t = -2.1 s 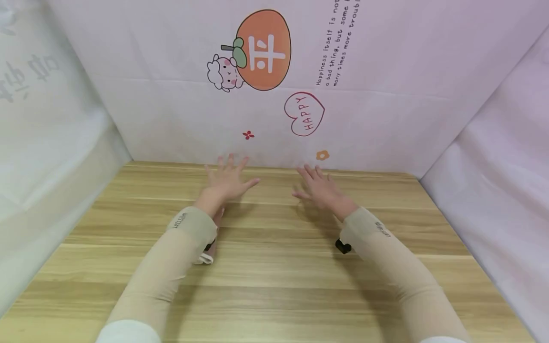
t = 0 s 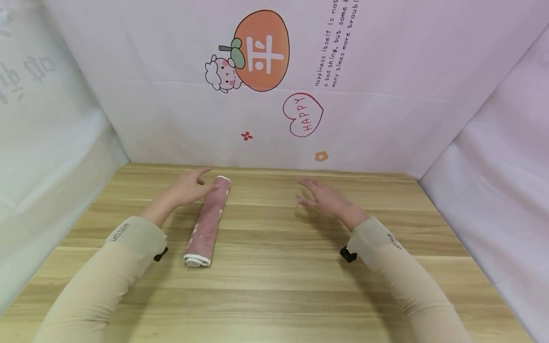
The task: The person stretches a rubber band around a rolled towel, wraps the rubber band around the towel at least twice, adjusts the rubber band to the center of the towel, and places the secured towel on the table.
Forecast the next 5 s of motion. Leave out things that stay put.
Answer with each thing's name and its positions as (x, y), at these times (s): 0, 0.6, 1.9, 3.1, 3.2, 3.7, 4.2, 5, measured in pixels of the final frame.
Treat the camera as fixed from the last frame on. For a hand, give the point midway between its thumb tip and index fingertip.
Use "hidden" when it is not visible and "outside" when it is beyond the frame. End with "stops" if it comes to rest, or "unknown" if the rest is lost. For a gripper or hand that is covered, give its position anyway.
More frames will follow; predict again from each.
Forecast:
rolled pink towel: (209, 220) (209, 220) (210, 220) (209, 219) (209, 219) (212, 214) (215, 207) (223, 204)
left hand: (219, 176) (218, 188) (221, 202) (219, 203) (220, 202) (221, 198) (226, 196) (239, 195)
right hand: (303, 190) (308, 192) (318, 207) (318, 207) (318, 206) (316, 205) (316, 203) (310, 191)

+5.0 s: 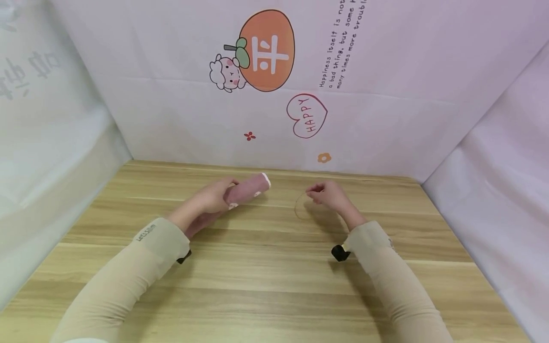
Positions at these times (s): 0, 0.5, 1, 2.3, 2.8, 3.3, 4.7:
rolled pink towel: (226, 204) (233, 204) (236, 204) (246, 208) stops
thin yellow rubber band: (303, 207) (302, 202) (301, 196) (293, 194) (288, 194) (285, 192) (267, 193)
left hand: (241, 195) (247, 196) (249, 197) (260, 202) (259, 202) (258, 200) (259, 197)
right hand: (313, 193) (312, 190) (307, 185) (293, 181) (289, 182) (288, 182) (272, 190)

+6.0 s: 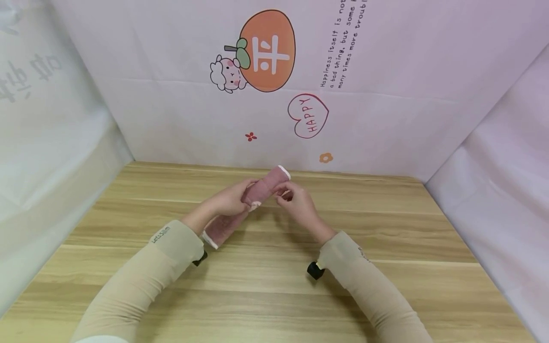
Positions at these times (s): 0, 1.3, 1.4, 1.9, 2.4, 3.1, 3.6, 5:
left hand: (259, 193) (267, 194) (268, 193) (267, 190) (262, 189) (262, 188) (259, 187) (255, 179)
right hand: (281, 194) (277, 191) (278, 191) (278, 193) (278, 193) (283, 193) (289, 196) (317, 194)

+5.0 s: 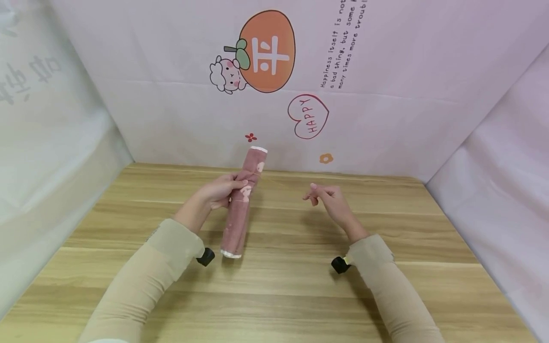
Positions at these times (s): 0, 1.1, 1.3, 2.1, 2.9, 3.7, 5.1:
rolled pink towel: (243, 200) (245, 204) (246, 203) (244, 202) (252, 201) (259, 207) (248, 195)
thin yellow rubber band: (276, 187) (283, 185) (283, 183) (285, 183) (290, 172) (292, 173) (284, 175)
left hand: (255, 180) (256, 182) (257, 184) (255, 183) (262, 177) (272, 184) (269, 181)
right hand: (318, 195) (338, 189) (338, 186) (347, 186) (335, 165) (332, 160) (299, 168)

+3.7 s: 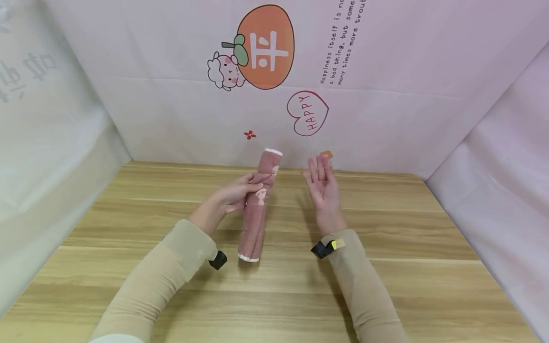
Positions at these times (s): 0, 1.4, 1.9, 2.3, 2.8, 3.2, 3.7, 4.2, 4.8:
rolled pink towel: (258, 205) (247, 193) (247, 194) (248, 196) (251, 198) (251, 200) (253, 198) stops
thin yellow rubber band: (292, 171) (284, 173) (283, 177) (278, 184) (275, 187) (277, 188) (277, 186) (277, 179) (273, 177)
left hand: (271, 182) (268, 179) (269, 181) (271, 186) (273, 189) (275, 193) (275, 186) (273, 180) (269, 176)
right hand: (332, 158) (298, 166) (290, 170) (285, 180) (282, 187) (286, 189) (287, 181) (298, 164) (285, 183)

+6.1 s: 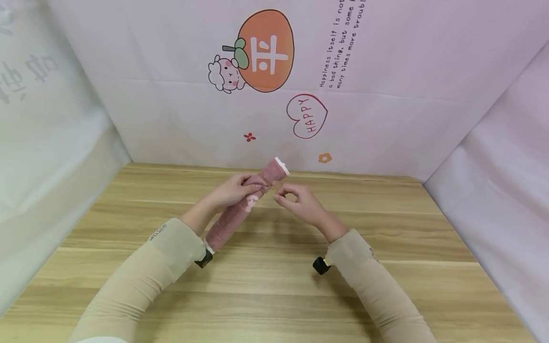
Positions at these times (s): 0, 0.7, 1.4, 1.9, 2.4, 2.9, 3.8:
thin yellow rubber band: (269, 186) (272, 186) (276, 188) (276, 186) (276, 186) (276, 186) (280, 190)
left hand: (268, 184) (263, 180) (259, 179) (257, 175) stops
right hand: (281, 200) (291, 203) (299, 205) (301, 207) (303, 208) (304, 210) (312, 213)

